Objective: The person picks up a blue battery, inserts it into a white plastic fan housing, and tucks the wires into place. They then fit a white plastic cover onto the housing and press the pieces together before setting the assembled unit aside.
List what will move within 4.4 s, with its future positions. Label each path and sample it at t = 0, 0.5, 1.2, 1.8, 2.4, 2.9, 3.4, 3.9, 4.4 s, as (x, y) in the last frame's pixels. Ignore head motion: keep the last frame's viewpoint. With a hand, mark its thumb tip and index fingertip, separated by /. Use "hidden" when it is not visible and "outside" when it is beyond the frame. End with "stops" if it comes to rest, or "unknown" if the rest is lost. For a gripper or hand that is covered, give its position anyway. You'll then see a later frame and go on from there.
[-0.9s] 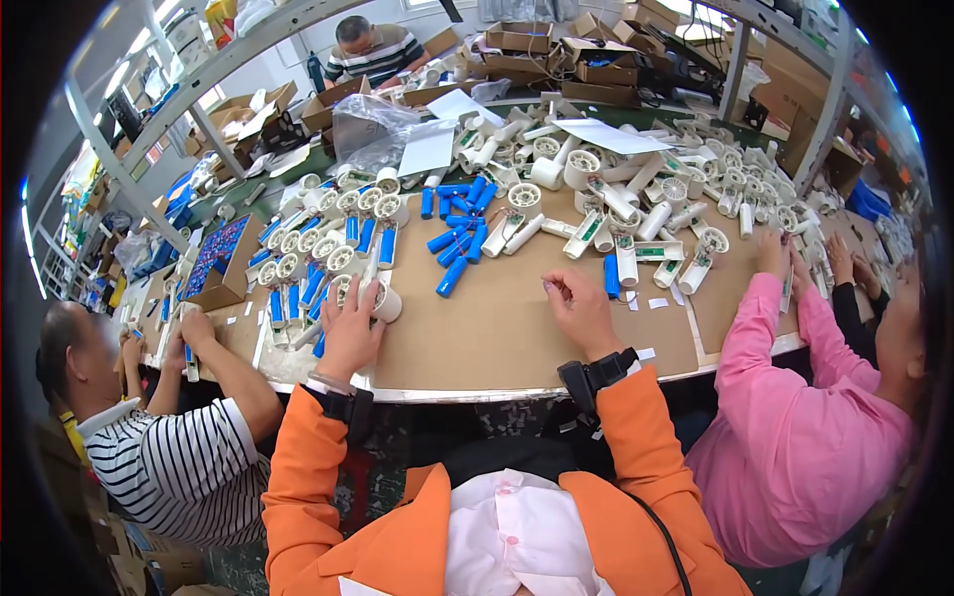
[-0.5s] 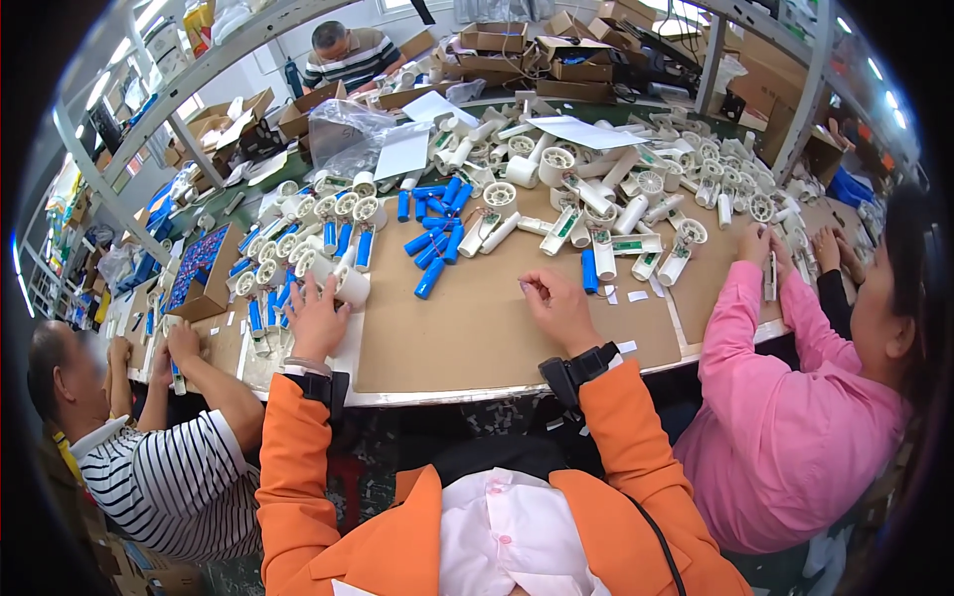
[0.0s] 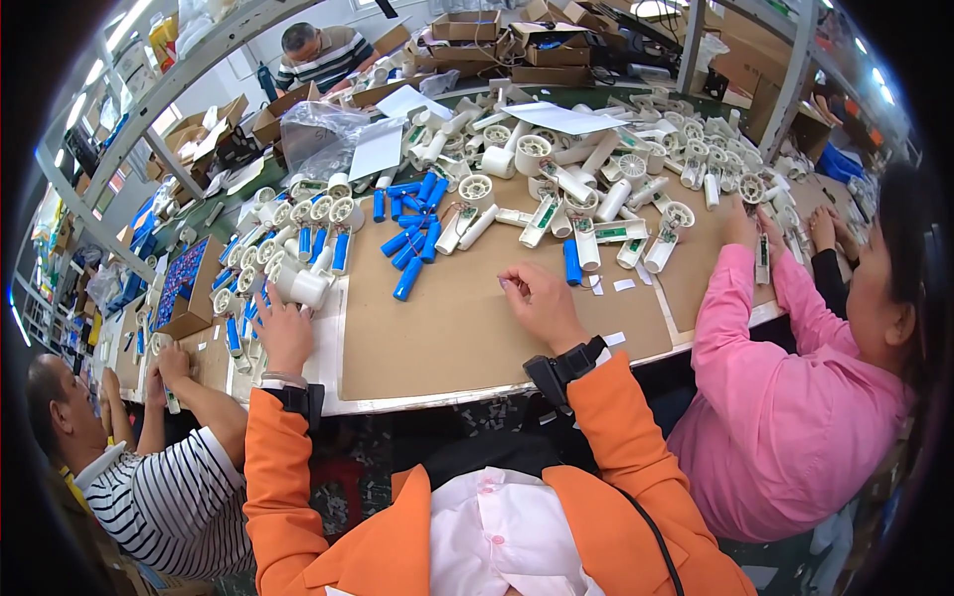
white fan housing with blue battery fitted: (306, 294) (301, 302) (291, 308) stops
white fan housing with green circuit board: (461, 215) (461, 215) (464, 211) (450, 287) (475, 291) (476, 288) (478, 305) stops
white plastic handle cover: (477, 228) (477, 228) (477, 228) (474, 300) (491, 296) stops
blue cylindrical battery: (572, 261) (572, 261) (572, 261) (575, 251) (544, 267) (592, 240) (508, 272) (478, 260) (483, 257)
left hand: (307, 316)/(293, 313) (304, 319)/(285, 310) (465, 269)/(455, 237) (468, 336)/(451, 314) (490, 315)/(476, 301) (492, 313)/(492, 300) (483, 260)/(500, 258) (477, 254)/(497, 241) (478, 250)/(495, 236)
right hand: (508, 283)/(508, 280) (510, 282)/(509, 279) (501, 286)/(502, 284) (552, 274)/(556, 257) (547, 277)/(550, 256) (584, 249)/(594, 230) (514, 282)/(517, 245) (503, 284)/(515, 242) (496, 292)/(499, 262)

